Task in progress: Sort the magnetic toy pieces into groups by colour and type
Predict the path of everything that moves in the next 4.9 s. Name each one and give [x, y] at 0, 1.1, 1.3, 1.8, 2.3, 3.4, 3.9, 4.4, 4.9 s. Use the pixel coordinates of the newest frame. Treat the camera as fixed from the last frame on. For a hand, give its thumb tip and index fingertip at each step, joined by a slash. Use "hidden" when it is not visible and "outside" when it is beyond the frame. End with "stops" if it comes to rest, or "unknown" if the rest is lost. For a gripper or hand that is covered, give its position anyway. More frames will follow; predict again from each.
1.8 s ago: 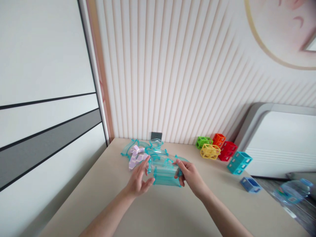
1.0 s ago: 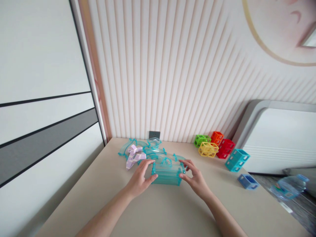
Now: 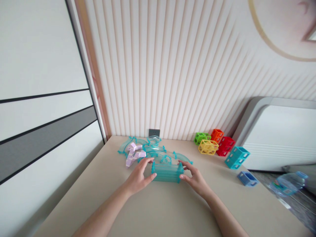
stack of teal straight track pieces: [167, 172] [166, 172] [167, 171] [167, 171] [166, 172] [167, 171] [167, 171] [170, 168] [178, 160]
left hand: [154, 173]/[154, 160] [153, 178]/[153, 158] [151, 182]/[153, 161] [151, 180]/[153, 164] [150, 180]/[153, 163] [152, 179]/[154, 165] [153, 179]/[154, 165] [154, 177]/[155, 164] [163, 167]/[164, 155]
right hand: [179, 175]/[178, 162] [176, 182]/[175, 167] [177, 183]/[175, 172] [177, 182]/[175, 176] [178, 183]/[175, 172] [178, 181]/[176, 172] [179, 180]/[177, 174] [182, 178]/[180, 173] [189, 168]/[187, 164]

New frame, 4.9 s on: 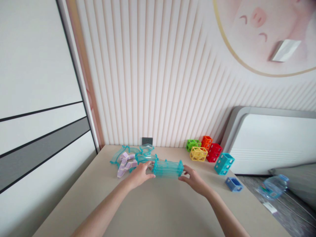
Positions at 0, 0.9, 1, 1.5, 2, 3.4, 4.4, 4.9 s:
stack of teal straight track pieces: [168, 169] [173, 150] [173, 149] [172, 150] [171, 151] [173, 145] stops
left hand: [154, 176]/[155, 164] [163, 155]/[164, 148] [164, 154]/[164, 149] [163, 154]/[165, 149] [162, 157]/[163, 152] [165, 150]/[163, 147] [164, 146]/[164, 143] [144, 168]/[150, 162]
right hand: [179, 176]/[177, 172] [180, 156]/[180, 155] [180, 156]/[180, 155] [179, 157]/[179, 157] [180, 157]/[180, 157] [181, 150]/[181, 151] [196, 153]/[197, 148] [191, 151]/[194, 146]

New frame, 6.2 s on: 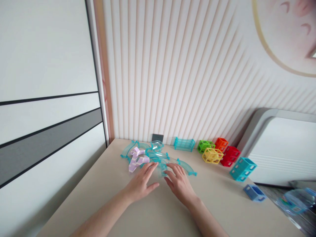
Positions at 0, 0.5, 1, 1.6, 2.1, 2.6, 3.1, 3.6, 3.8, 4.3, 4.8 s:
teal square frame tile: [164, 170] [158, 179] [155, 182] stops
teal S-shaped track piece: [128, 149] [128, 149] [128, 149] [128, 149] [128, 149] [130, 146] [129, 147] [130, 144] [130, 142] [130, 138] [163, 152]
teal S-shaped track piece: [157, 145] [157, 145] [157, 145] [157, 145] [157, 145] [157, 145] [158, 145] [161, 150] [166, 157] [171, 166] [173, 164]
teal arc track piece: [187, 167] [187, 167] [185, 166] [182, 166] [193, 172] stops
left hand: [155, 181]/[159, 164] [156, 186]/[159, 173] [154, 189]/[160, 174] [153, 189]/[160, 174] [128, 154]/[131, 148] [130, 154]/[129, 151] [127, 152]/[128, 149] [124, 149]/[125, 147] [121, 148]/[124, 145] [123, 149]/[126, 144] [154, 164]/[158, 157]
right hand: [167, 176]/[164, 172] [165, 176]/[162, 169] [186, 169]/[185, 164] [186, 169]/[184, 164] [163, 160]/[160, 156] [157, 157]/[153, 152] [162, 150]/[156, 150] [169, 157]/[164, 156] [174, 164]/[169, 161] [175, 163]/[174, 157] [180, 161]/[183, 154]

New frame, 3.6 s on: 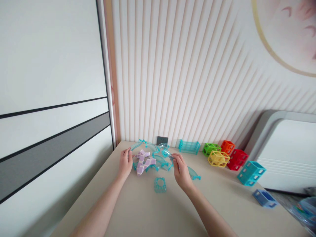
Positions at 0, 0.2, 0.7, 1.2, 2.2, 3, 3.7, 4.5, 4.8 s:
teal S-shaped track piece: [136, 146] [136, 145] [139, 140] [173, 153] [178, 164] [176, 162] [177, 160] [177, 163] [176, 165]
teal S-shaped track piece: [166, 152] [172, 159] [177, 168] [180, 166] [178, 167] [176, 165] [176, 164] [176, 167] [175, 168]
left hand: [130, 151]/[132, 149] [128, 150]/[130, 147] [131, 151]/[133, 146] [161, 166]/[163, 159] [173, 180]/[172, 169] [168, 174]/[167, 170] [168, 172]/[161, 161] [165, 169]/[161, 158] unknown
right hand: [174, 160]/[169, 158] [179, 166]/[174, 164] [181, 165]/[179, 160] [186, 164]/[188, 157] [186, 163]/[187, 158] [184, 163]/[186, 157] [184, 164]/[189, 155] [190, 164]/[186, 157] [185, 164]/[187, 157]

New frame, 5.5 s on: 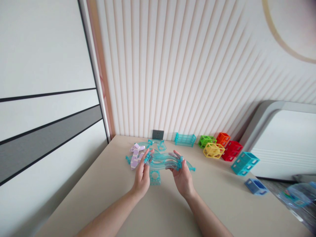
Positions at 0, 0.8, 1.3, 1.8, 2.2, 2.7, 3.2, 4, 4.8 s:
teal S-shaped track piece: [163, 160] [164, 159] [164, 160] [163, 159] [162, 157] [190, 151] [186, 151] stops
teal S-shaped track piece: [164, 163] [164, 163] [164, 163] [163, 162] [162, 159] [190, 152] [186, 152] stops
teal arc track piece: [190, 166] [190, 166] [190, 166] [190, 166] [190, 166] [190, 166] [190, 166] [183, 163] [164, 162]
left hand: [148, 161]/[149, 149] [149, 162]/[150, 151] [149, 156]/[152, 151] [148, 158]/[150, 151] [149, 157]/[149, 149] [153, 160]/[157, 158] [156, 162]/[161, 163] [162, 171]/[166, 169] [159, 170]/[162, 159]
right hand: [184, 159]/[174, 152] [185, 158]/[175, 152] [181, 160]/[176, 153] [180, 160]/[181, 148] [174, 161]/[170, 156] [200, 150]/[198, 150] [196, 152]/[195, 150] [181, 166]/[177, 160] [167, 166]/[162, 161]

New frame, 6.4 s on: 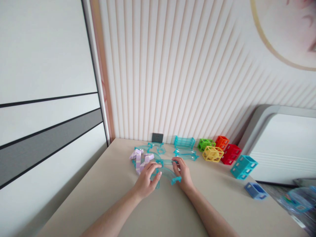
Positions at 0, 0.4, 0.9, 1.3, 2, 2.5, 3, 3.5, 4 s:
teal arc track piece: [170, 161] [169, 157] [163, 161] [162, 161] [166, 161] [189, 164] [189, 166] [188, 166] [192, 164]
teal arc track piece: [168, 172] [163, 164] [162, 164] [162, 164] [166, 164] [190, 167] [190, 168] [190, 168] [193, 167]
left hand: [159, 172]/[162, 168] [155, 165]/[156, 159] [156, 166]/[154, 156] [155, 165]/[153, 156] [159, 167]/[156, 159] [183, 170]/[178, 161] [183, 171]/[179, 163] [183, 171]/[179, 164] [174, 165]/[176, 159]
right hand: [174, 162]/[171, 161] [179, 160]/[177, 159] [168, 169]/[169, 167] [166, 170]/[168, 160] [172, 170]/[176, 158] [196, 172]/[197, 163] [197, 172]/[198, 168] [197, 173]/[197, 168] [199, 171]/[201, 166]

